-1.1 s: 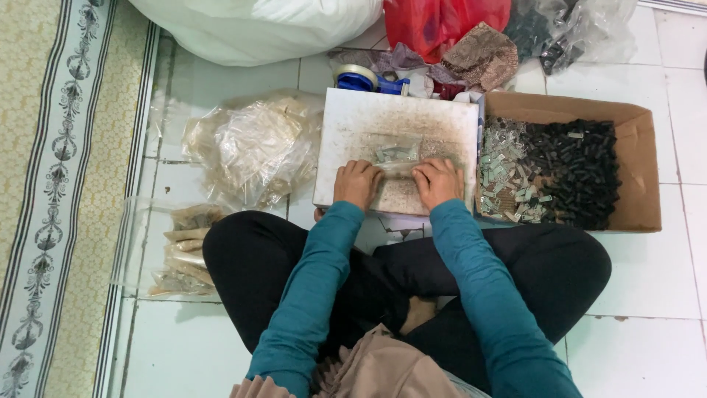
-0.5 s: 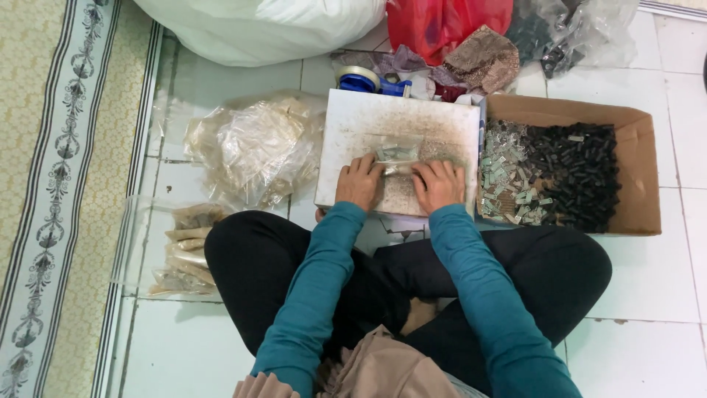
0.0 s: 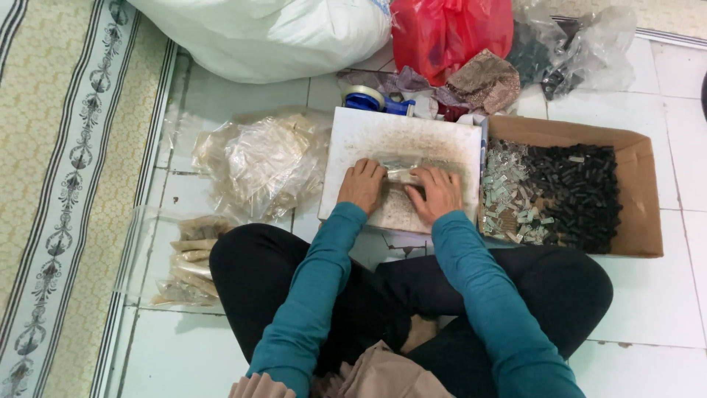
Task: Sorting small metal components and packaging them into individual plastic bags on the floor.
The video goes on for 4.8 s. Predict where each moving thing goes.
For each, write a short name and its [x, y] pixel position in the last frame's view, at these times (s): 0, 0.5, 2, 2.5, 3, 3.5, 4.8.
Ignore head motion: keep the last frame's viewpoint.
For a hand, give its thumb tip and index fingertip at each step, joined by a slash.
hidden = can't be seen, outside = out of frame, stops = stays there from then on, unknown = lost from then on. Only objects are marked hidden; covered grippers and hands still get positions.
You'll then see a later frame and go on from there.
small rolled plastic packet of metal parts: [400, 174] [399, 172] [398, 170] [398, 171] [403, 170] [405, 170] [411, 164]
strip of clear tape: hidden hidden hidden [414, 112] [427, 96] [406, 161] hidden
left hand: [382, 180]/[381, 175] [392, 172]/[386, 167] [389, 164]/[380, 164] [390, 163]/[382, 164] [393, 163]/[384, 163] [395, 163]/[386, 163] [397, 168]/[392, 167]
right hand: [406, 186]/[412, 172] [408, 167]/[413, 169] [408, 106]/[411, 106] [415, 107]/[429, 108] [435, 92]/[435, 90] [410, 165]/[413, 155] [405, 155]/[410, 154]

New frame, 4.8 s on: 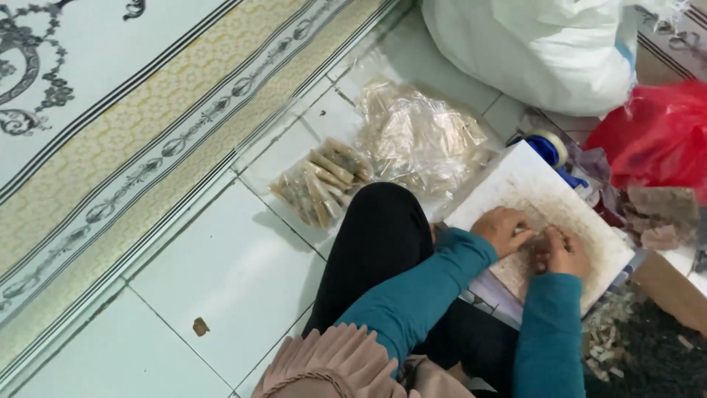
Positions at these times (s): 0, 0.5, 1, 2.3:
small rolled plastic packet of metal parts: [534, 235] [493, 199] [347, 164] [351, 165]
left hand: [532, 234]/[525, 229] [491, 232]/[496, 219] [319, 219]/[311, 191] [316, 170]/[313, 165]
right hand: [547, 228]/[552, 231] [498, 173]/[516, 145] [340, 165]/[350, 132] [517, 244]/[517, 234]

